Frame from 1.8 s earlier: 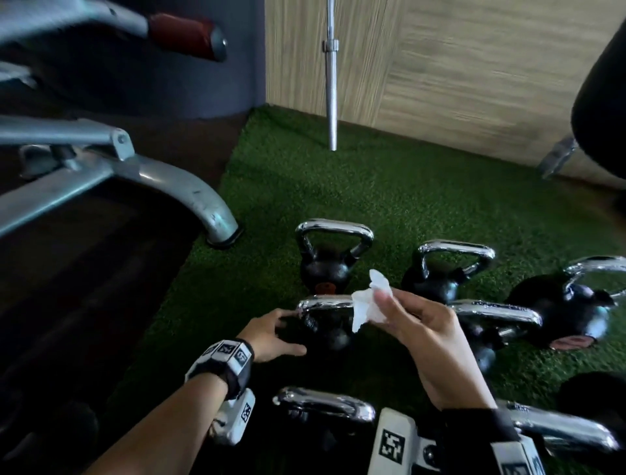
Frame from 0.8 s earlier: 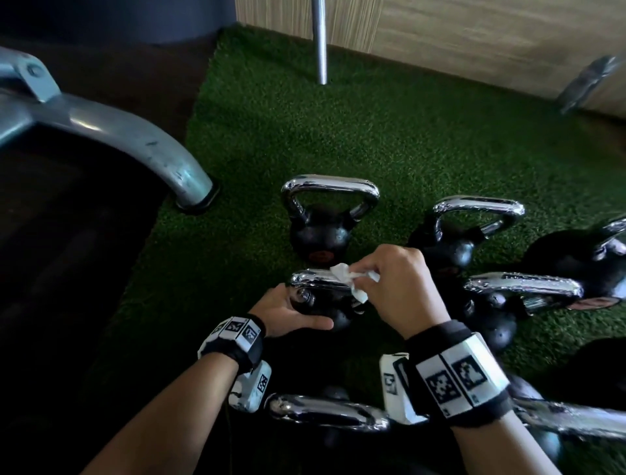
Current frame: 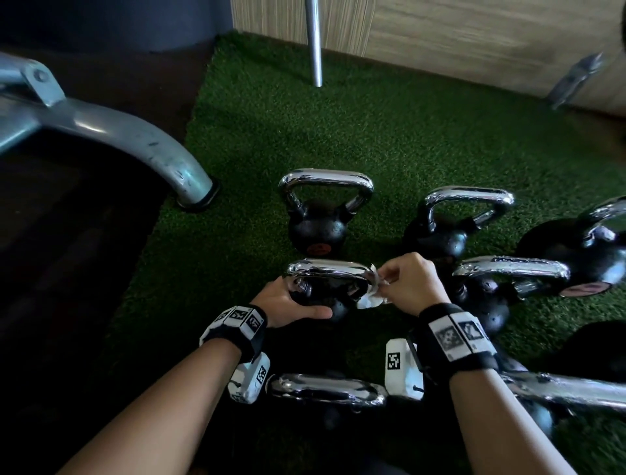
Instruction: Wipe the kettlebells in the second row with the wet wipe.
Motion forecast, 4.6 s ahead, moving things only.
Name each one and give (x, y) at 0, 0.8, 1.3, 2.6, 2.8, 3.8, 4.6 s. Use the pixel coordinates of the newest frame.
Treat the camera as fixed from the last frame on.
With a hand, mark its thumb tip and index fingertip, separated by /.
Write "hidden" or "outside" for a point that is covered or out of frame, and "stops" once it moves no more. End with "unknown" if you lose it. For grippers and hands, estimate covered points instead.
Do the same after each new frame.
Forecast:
white wet wipe: (373, 292) (348, 257) (324, 239) (284, 284) (287, 286) (327, 251) (329, 274)
left hand: (332, 314)/(322, 289) (328, 225)/(339, 221) (322, 245)/(329, 225) (286, 290)/(295, 280) (293, 292)/(297, 291) (324, 254)/(330, 257) (325, 276)/(328, 275)
right hand: (371, 288)/(375, 284) (358, 263)/(359, 250) (360, 278)/(379, 248) (342, 308)/(354, 300) (342, 307)/(353, 295) (329, 305)/(334, 284) (326, 306)/(334, 282)

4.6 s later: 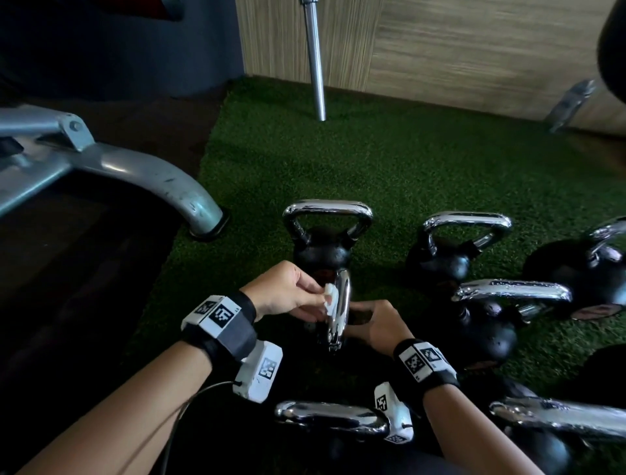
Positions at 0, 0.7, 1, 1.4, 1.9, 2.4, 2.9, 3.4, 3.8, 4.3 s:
white wet wipe: (331, 300) (318, 344) (310, 303) (331, 269) (360, 292) (346, 285) (336, 274) (324, 290) (317, 303) (326, 311)
small black kettlebell with chrome handle: (335, 315) (334, 314) (332, 318) (332, 318) (334, 318) (330, 311) (325, 306) (323, 301) stops
left hand: (327, 301)/(330, 301) (318, 348)/(324, 344) (308, 311)/(309, 296) (325, 270)/(331, 267) (339, 377)/(335, 288) (334, 349)/(331, 285) (331, 344)/(326, 286) (329, 333)/(335, 286) (326, 330)/(332, 316) (325, 337)/(329, 308)
right hand: (330, 331)/(338, 307) (332, 331)/(339, 307) (360, 294)/(362, 280) (334, 277)/(337, 253) (361, 290)/(365, 281) (343, 278)/(343, 272) (341, 277)/(336, 264) (326, 292)/(325, 283) (315, 306)/(320, 295) (323, 305)/(316, 303)

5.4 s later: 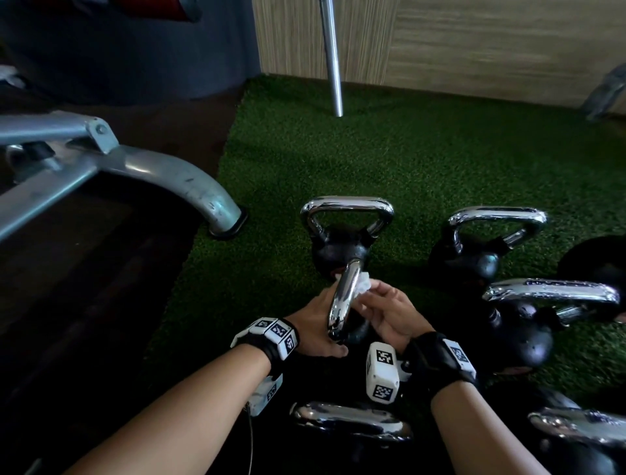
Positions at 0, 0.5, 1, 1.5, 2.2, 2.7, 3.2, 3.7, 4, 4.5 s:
white wet wipe: (361, 284) (364, 277) (342, 287) (373, 279) (384, 308) (384, 198) (359, 192) (362, 201) (377, 204) (393, 218)
left hand: (346, 349)/(357, 284) (348, 355)/(344, 284) (351, 356)/(346, 287) (357, 349)/(346, 297) (316, 309)/(329, 289) (278, 175)/(290, 172) (299, 251)/(306, 230) (329, 260)/(339, 239) (336, 262)/(338, 243) (335, 263)/(339, 239)
right hand: (355, 296)/(357, 288) (359, 294)/(368, 285) (371, 291)/(368, 289) (369, 285)/(349, 262) (385, 311)/(382, 311) (385, 203)/(384, 189) (363, 194)/(359, 184) (372, 202)/(361, 200) (389, 201)/(376, 194) (396, 223)/(391, 217)

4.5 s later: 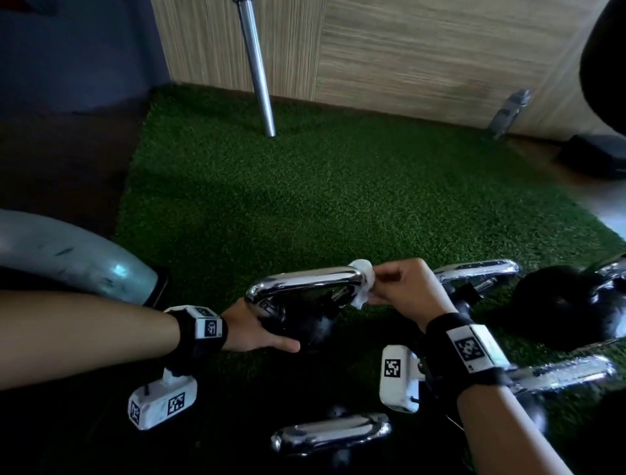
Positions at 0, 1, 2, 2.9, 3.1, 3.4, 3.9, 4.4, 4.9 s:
white wet wipe: (362, 281) (315, 260) (296, 279) (247, 306) (258, 322) (257, 311) (295, 275) (296, 260) (300, 246)
left hand: (298, 348)/(297, 309) (256, 243)/(265, 235) (293, 269)/(298, 265) (240, 299)/(252, 287) (257, 312)/(268, 302) (265, 313)/(273, 318) (296, 261)/(294, 258) (295, 260)/(293, 251) (300, 245)/(304, 234)
right hand: (366, 287)/(360, 281) (327, 265)/(333, 257) (334, 316)/(336, 297) (324, 316)/(333, 297) (324, 316)/(331, 294) (331, 317)/(333, 299) (350, 343)/(331, 340) (318, 318)/(315, 299) (314, 320)/(313, 296)

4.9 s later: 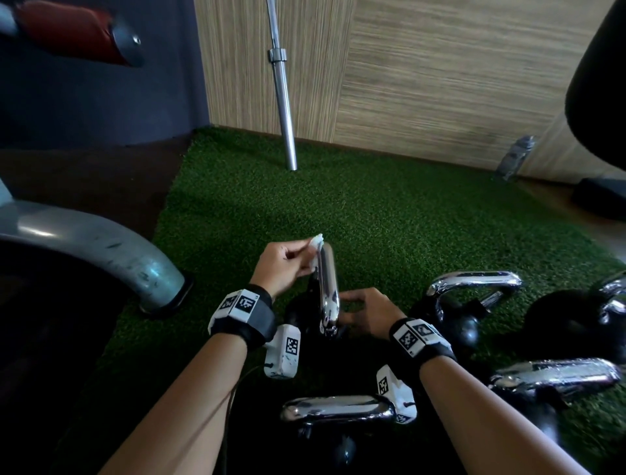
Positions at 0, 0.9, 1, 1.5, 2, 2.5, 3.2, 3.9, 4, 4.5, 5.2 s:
white wet wipe: (315, 250) (316, 317) (315, 320) (311, 338) (303, 248) (319, 242) (348, 277) (340, 275) (337, 278) (338, 256) (304, 272)
black kettlebell with chrome handle and red label: (321, 299) (323, 301) (323, 300) (323, 300) (317, 309) (317, 309) (319, 303) (318, 302) (318, 301) (316, 298) (307, 295)
left hand: (315, 248)/(319, 240) (318, 318)/(318, 313) (318, 326)/(319, 319) (313, 345)/(313, 330) (301, 252)/(294, 244) (288, 224)/(311, 236) (322, 347)/(318, 287) (332, 347)/(319, 287) (331, 346)/(319, 285) (327, 347)/(316, 288) (320, 329)/(315, 283)
right hand: (325, 319)/(324, 298) (326, 318)/(324, 300) (326, 317)/(324, 300) (327, 321)/(326, 302) (340, 264)/(331, 232) (317, 243)/(320, 223) (344, 274)/(351, 266) (332, 270)/(338, 263) (331, 274)/(335, 266) (337, 251)/(336, 239) (299, 274)/(300, 259)

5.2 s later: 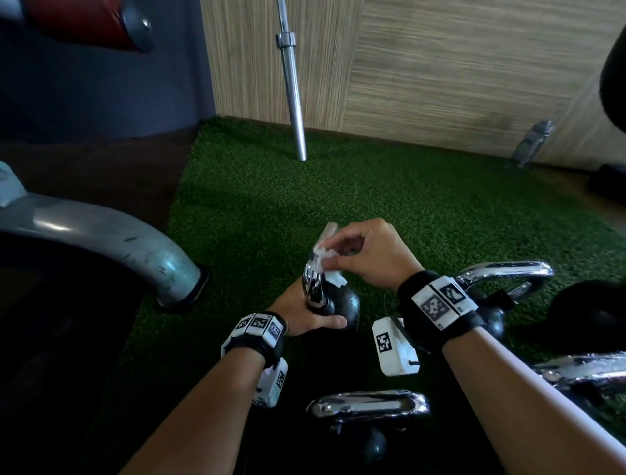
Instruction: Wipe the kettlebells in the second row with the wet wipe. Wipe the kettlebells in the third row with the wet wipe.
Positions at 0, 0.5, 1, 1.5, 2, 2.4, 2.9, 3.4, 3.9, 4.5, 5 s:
white wet wipe: (329, 264) (324, 294) (334, 301) (334, 291) (357, 260) (361, 249) (363, 251) (361, 259) (373, 262) (396, 278) (498, 235)
black kettlebell with chrome handle and red label: (330, 288) (326, 280) (329, 284) (334, 288) (338, 289) (338, 288) (340, 292) (341, 296) (343, 297) (340, 304) (317, 280)
left hand: (342, 322)/(334, 275) (343, 318)/(342, 297) (342, 324)/(341, 286) (345, 334)/(336, 282) (343, 334)/(340, 291) (355, 338)/(340, 284) (346, 340)/(334, 282) (350, 349)/(336, 279) (353, 324)/(343, 261) (317, 291)/(319, 250) (432, 259)/(432, 242)
right hand: (324, 266)/(324, 250) (324, 300)/(324, 282) (325, 292)/(322, 293) (331, 286)/(319, 282) (351, 262)/(341, 261) (349, 257)/(360, 250) (355, 251)/(365, 255) (358, 267)/(362, 261) (362, 262)/(347, 237) (380, 273)/(378, 260) (484, 238)/(478, 227)

